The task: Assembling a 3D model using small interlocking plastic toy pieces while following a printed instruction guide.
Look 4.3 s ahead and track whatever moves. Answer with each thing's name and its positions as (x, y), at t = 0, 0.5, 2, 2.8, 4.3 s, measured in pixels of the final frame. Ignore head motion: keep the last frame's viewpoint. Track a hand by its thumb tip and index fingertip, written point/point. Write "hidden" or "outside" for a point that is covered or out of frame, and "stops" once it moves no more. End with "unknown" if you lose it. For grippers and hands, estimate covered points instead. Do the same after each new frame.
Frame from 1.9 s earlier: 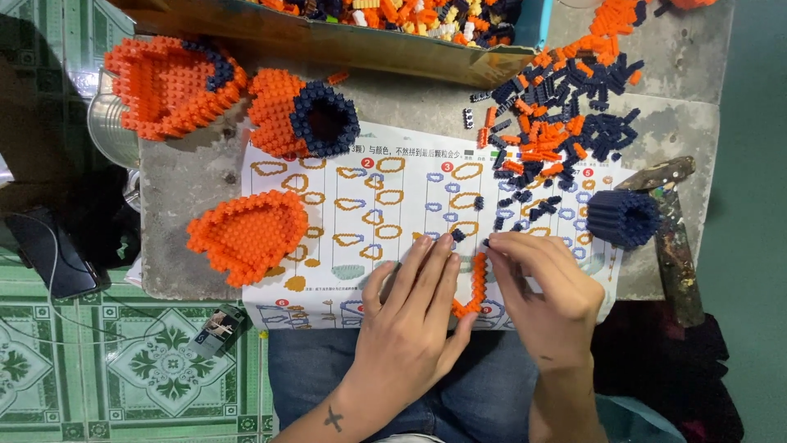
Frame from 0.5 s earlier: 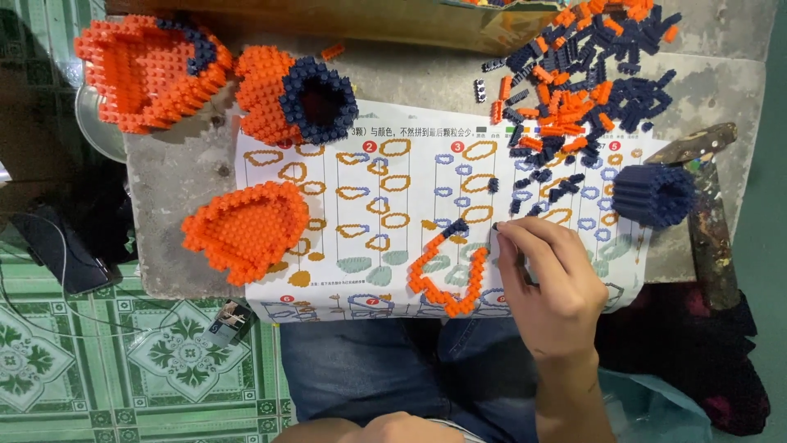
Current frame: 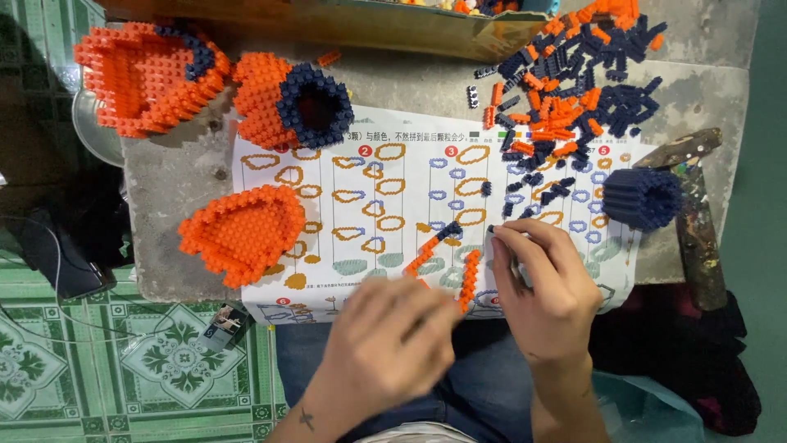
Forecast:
small navy brick: (491, 229) (466, 229) (465, 227) (464, 226) hidden
left hand: (448, 324)/(452, 306) (457, 299)/(438, 239) (454, 295)/(442, 234) (468, 315)/(460, 265) (460, 310)/(454, 268)
right hand: (501, 243)/(501, 230) (475, 249)/(476, 230) (472, 250)/(470, 232) (473, 252)/(468, 227) (523, 204)/(520, 186)

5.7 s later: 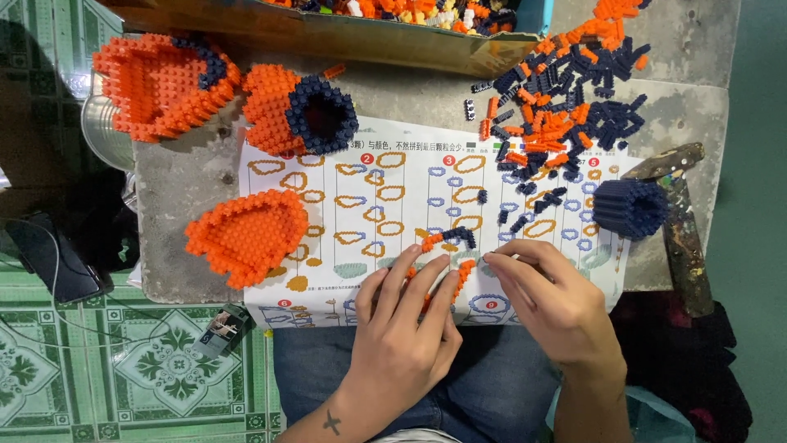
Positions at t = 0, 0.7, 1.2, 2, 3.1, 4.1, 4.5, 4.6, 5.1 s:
orange and navy brick ring: (438, 267) (420, 251) (414, 240) (412, 240) (418, 242) (420, 266) (433, 281) (434, 282) (440, 284)
small navy brick: (484, 260) (482, 264) (436, 267) (434, 267) hidden hidden hidden hidden hidden
small navy brick: hidden hidden hidden hidden hidden (514, 191) (480, 251) (471, 252) (454, 264)
left hand: (445, 319)/(453, 275) (401, 289)/(419, 261) (421, 284)/(420, 260) (418, 278)/(420, 259) (422, 281)/(419, 267) (430, 290)/(412, 244) (417, 266)/(413, 225) (418, 260)/(414, 230) (434, 280)/(432, 257)
right hand: (499, 276)/(493, 258) (489, 276)/(491, 267) (447, 286)/(444, 271) (446, 288)/(443, 272) (482, 275)/(475, 250) (517, 204)/(522, 192) (482, 269)/(481, 244) (476, 269)/(474, 246) (456, 280)/(464, 265)

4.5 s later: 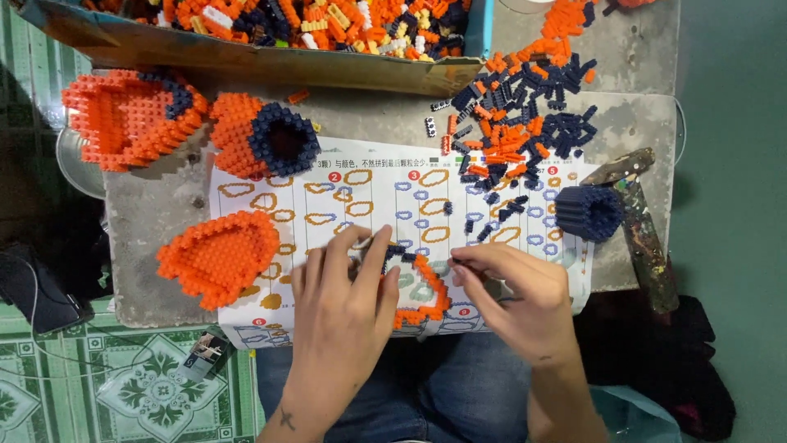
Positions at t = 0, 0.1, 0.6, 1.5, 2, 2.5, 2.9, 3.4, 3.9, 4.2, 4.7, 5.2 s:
small navy brick: (453, 257) (444, 259) (428, 271) hidden hidden hidden hidden hidden hidden hidden hidden hidden
left hand: (393, 275)/(386, 236) (394, 269)/(388, 240) (409, 288)/(404, 265) (413, 290)/(404, 266) (415, 292)/(409, 267) (418, 298)/(414, 271) (418, 297)/(415, 273) stops
right hand: (456, 275)/(453, 250) (450, 274)/(446, 253) (431, 287)/(436, 272) (429, 287)/(432, 274) (431, 295)/(432, 277) (434, 302)/(433, 280) (435, 300)/(433, 280) (440, 299)/(433, 283) (443, 293)/(433, 278) (439, 293)/(430, 276) (434, 294)/(430, 279) (444, 290)/(428, 277)

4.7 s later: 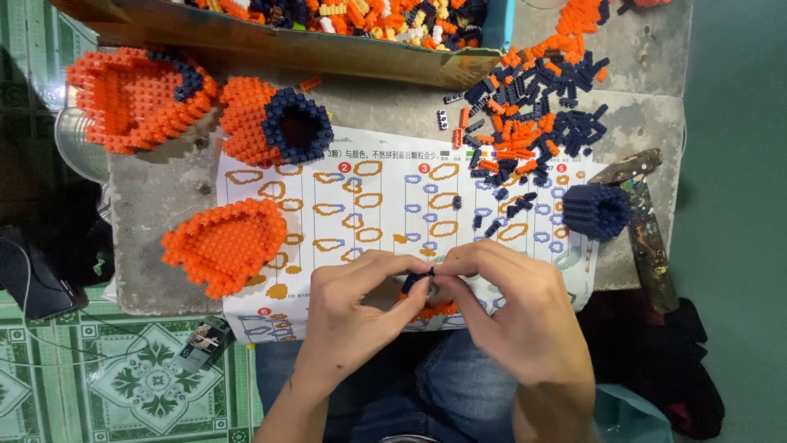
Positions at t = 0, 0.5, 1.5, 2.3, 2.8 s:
orange and navy brick ring: (428, 295) (430, 294) (429, 294) (423, 280) (431, 285)
left hand: (421, 292)/(425, 265) (422, 291)/(423, 265) (422, 289)/(424, 259) (417, 276)/(416, 256) (419, 283)/(420, 260)

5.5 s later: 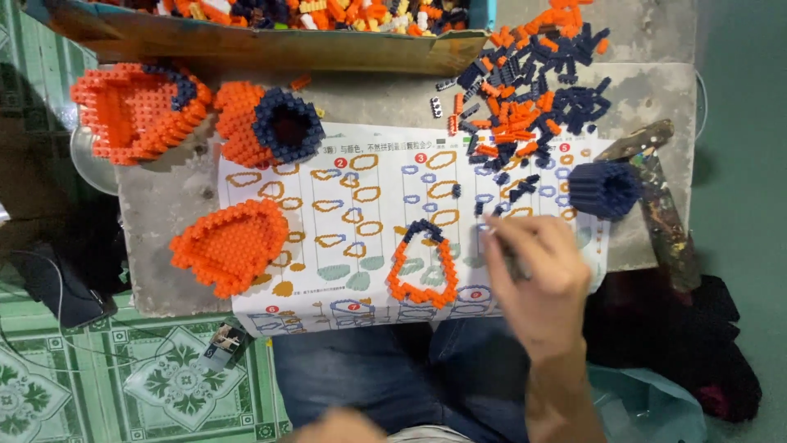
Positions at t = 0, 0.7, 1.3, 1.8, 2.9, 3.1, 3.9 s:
orange and navy brick ring: (422, 265) (465, 282) (457, 306) (447, 303) (444, 299) (443, 299) (462, 298)
small navy brick: hidden (492, 182) (487, 258) (469, 277) (466, 271) (463, 272) hidden
right hand: (488, 238)/(487, 218) (496, 193)/(499, 177) (498, 277)/(497, 249) (491, 294)/(475, 270) (483, 297)/(466, 267) (481, 297)/(468, 267) (508, 311)/(503, 285)

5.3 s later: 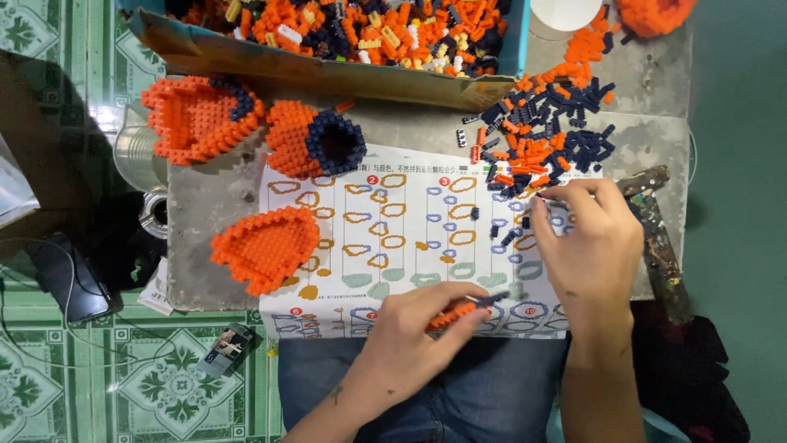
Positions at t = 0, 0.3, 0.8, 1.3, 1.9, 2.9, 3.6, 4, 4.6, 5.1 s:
orange and navy brick ring: (465, 311) (486, 320) (471, 335) (464, 337) (464, 340) (493, 421) (494, 431) (497, 423) (489, 400) (477, 394)
small navy brick: (537, 196) (526, 235) (520, 285) (498, 308) (498, 316) (526, 376) (525, 396) (523, 390) hidden hidden
left hand: (479, 320)/(481, 294) (490, 333)/(494, 312) (478, 325)/(486, 305) (476, 331)/(483, 311) (486, 346)/(487, 319) (517, 434)/(522, 395) outside/(525, 408) (514, 441)/(521, 409) (517, 437)/(522, 406) (503, 406)/(507, 380)
right hand: (541, 205)/(546, 196) (529, 249)/(538, 225) (528, 302)/(526, 277) (511, 330)/(504, 305) (515, 330)/(513, 313) (538, 389)/(542, 382) (535, 406)/(539, 399) (535, 402)/(542, 397) (541, 394)/(542, 386) (536, 384)/(530, 378)

